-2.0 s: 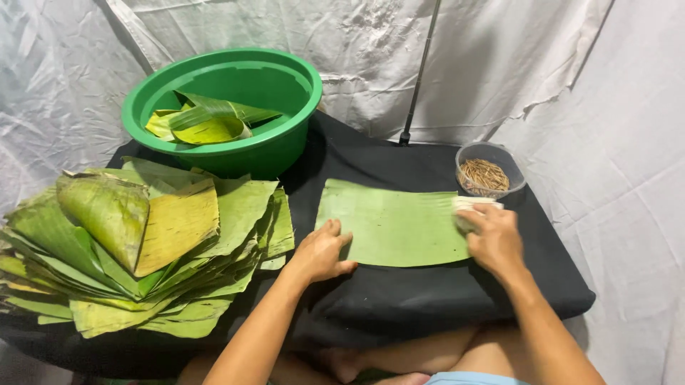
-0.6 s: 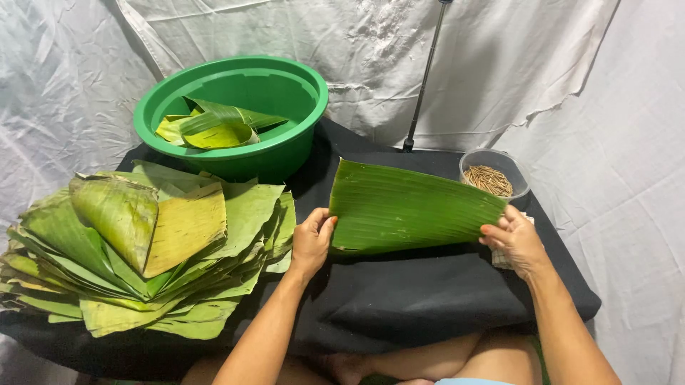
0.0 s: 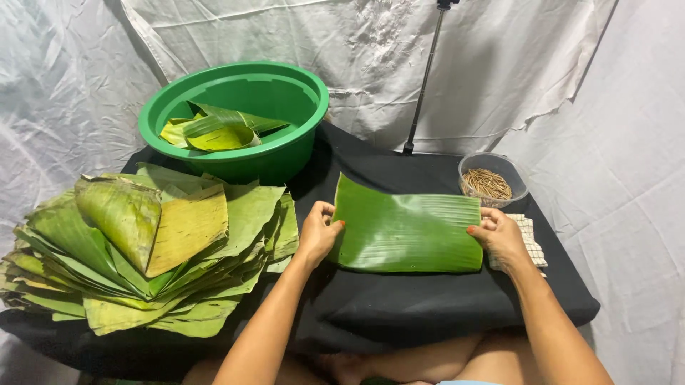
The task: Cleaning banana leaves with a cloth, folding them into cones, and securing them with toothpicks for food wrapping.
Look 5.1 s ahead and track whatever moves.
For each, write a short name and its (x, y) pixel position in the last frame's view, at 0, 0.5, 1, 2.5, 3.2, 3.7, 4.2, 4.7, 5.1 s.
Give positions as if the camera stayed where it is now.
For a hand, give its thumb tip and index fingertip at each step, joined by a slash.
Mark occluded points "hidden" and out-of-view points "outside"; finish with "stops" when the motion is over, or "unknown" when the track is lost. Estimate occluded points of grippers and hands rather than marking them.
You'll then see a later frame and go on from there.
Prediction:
green banana leaf sheet (rolled into a cone): (407, 230) (412, 208) (408, 223) (396, 245) (390, 250) (394, 239) (390, 245) (385, 250) (383, 252)
left hand: (345, 224)/(338, 213) (337, 207)/(339, 196) (331, 213)/(338, 204) (346, 232)/(344, 204) (343, 228)/(346, 194) (350, 229)/(350, 202) (347, 220)/(357, 205) (344, 223)/(360, 212) (341, 228)/(352, 207)
right hand: (467, 229)/(476, 211) (481, 221)/(489, 208) (482, 238)/(477, 225) (443, 252)/(447, 260) (420, 223)/(419, 216) (427, 218)/(426, 211) (423, 222)/(422, 218) (420, 219)/(415, 224) (412, 222)/(413, 217)

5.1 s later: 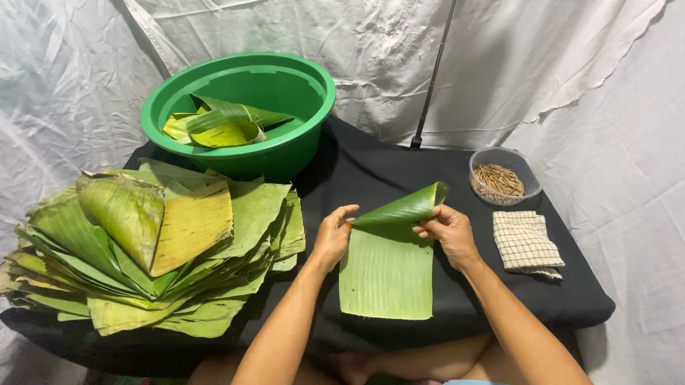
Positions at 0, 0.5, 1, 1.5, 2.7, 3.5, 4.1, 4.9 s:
green banana leaf sheet (rolled into a cone): (390, 251) (393, 261) (393, 257) (393, 248) (411, 246) (420, 245) (426, 238) (436, 208)
left hand: (347, 227)/(358, 206) (364, 227)/(367, 219) (359, 224)/(362, 215) (360, 223)/(363, 210) (364, 223)/(365, 215) (369, 229)/(371, 220) (382, 259)/(389, 245) (405, 250)/(415, 220)
right hand: (420, 221)/(420, 216) (421, 221)/(417, 217) (438, 221)/(427, 214) (441, 219)/(438, 209) (446, 216)/(435, 188) (453, 225)/(432, 205) (453, 213)/(439, 204) (446, 203)/(439, 190)

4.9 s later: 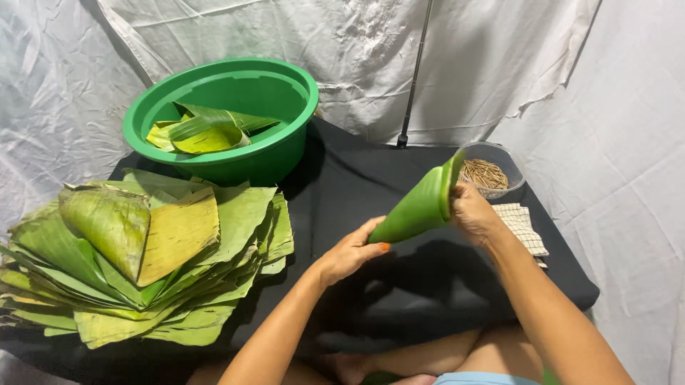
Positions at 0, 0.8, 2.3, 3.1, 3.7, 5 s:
green banana leaf sheet (rolled into a cone): (422, 205) (412, 187) (400, 203) (430, 160) (428, 165) (421, 164)
left hand: (393, 248)/(402, 218) (379, 246)/(375, 199) (410, 210)/(376, 158) (428, 162)/(435, 146) (429, 167)/(435, 154) (428, 168)/(436, 156)
right hand: (431, 200)/(425, 188) (420, 196)/(424, 181) (415, 229)/(415, 203) (476, 169)/(475, 158) (482, 180)/(481, 180) (449, 177)/(445, 172)

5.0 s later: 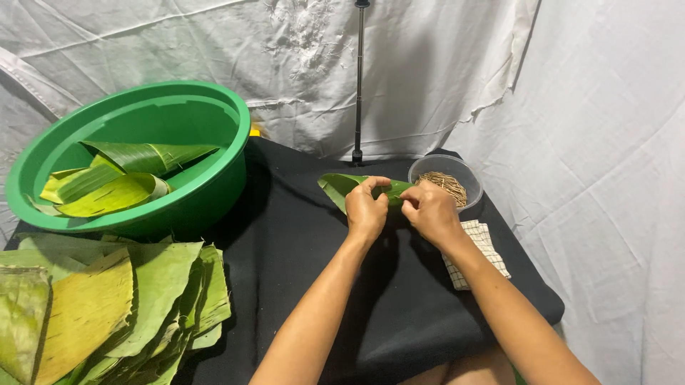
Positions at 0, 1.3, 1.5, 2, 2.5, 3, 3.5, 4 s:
green banana leaf sheet (rolled into a cone): (375, 191) (388, 189) (389, 189) (393, 185) (387, 182) (393, 178) (406, 173) (393, 202)
left hand: (383, 196)/(390, 182) (387, 195)/(389, 182) (389, 193)/(390, 175) (389, 191)/(392, 175) (386, 195)/(387, 155) (379, 192)/(385, 132) (405, 222)/(389, 182) (363, 232)/(360, 195)
right hand: (406, 202)/(402, 197) (405, 201)/(404, 196) (405, 200)/(404, 194) (405, 195)/(413, 190) (440, 197)/(433, 179) (414, 215)/(413, 182) (386, 223)/(396, 196) (430, 200)/(414, 194)

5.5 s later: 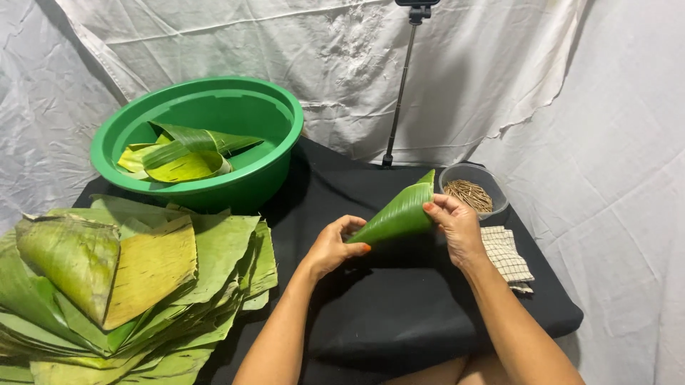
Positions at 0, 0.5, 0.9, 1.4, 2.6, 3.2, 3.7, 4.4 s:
green banana leaf sheet (rolled into a cone): (401, 215) (398, 210) (398, 218) (396, 229) (409, 206) (393, 232) (356, 206) (268, 185)
left hand: (369, 249)/(366, 223) (360, 227)/(368, 232) (356, 233)/(352, 231) (350, 230)/(351, 233) (352, 220)/(350, 209) (338, 276)/(336, 252) (304, 263)/(294, 232) (196, 239)/(194, 221)
right hand: (423, 202)/(426, 195) (444, 208)/(431, 203) (441, 222)/(432, 219) (432, 227)/(421, 214) (479, 215)/(450, 186) (450, 220)/(423, 200) (409, 201)/(382, 185) (315, 175)/(290, 154)

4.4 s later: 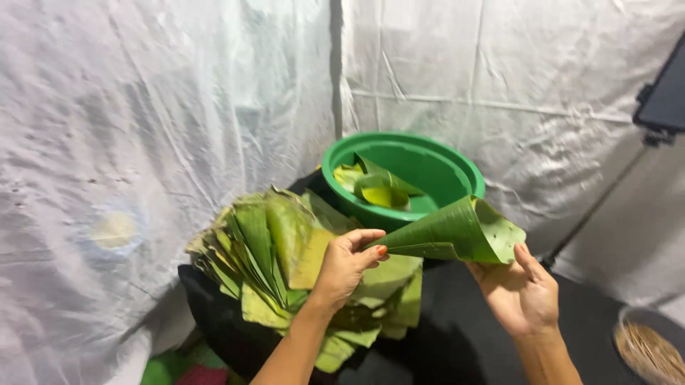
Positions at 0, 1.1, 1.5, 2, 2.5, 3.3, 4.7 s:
green banana leaf sheet (rolled into a cone): (455, 233) (407, 155) (403, 154) (377, 149) (379, 154) (365, 155) (365, 155)
green plastic basin: (404, 182) (404, 182) (404, 182) (404, 182) (404, 182) (404, 182) (389, 169)
yellow-green banana leaf cone: (382, 194) (382, 194) (382, 194) (382, 194) (382, 194) (383, 196) (344, 181)
pale yellow-green folded banana leaf: (348, 175) (355, 176) (358, 173) (355, 155) (358, 148) (356, 149) (386, 136)
left hand: (385, 249)/(384, 235) (373, 160)/(367, 160) (374, 159)/(377, 159) (353, 152)/(360, 149) (343, 157)/(352, 153) (338, 168)/(346, 157) (321, 154)/(324, 148)
right hand: (515, 244)/(492, 217) (427, 151)/(413, 128) (411, 147)/(406, 134) (374, 139)/(383, 139) (386, 138)/(395, 140) (385, 175)/(390, 166) (413, 206)/(422, 214)

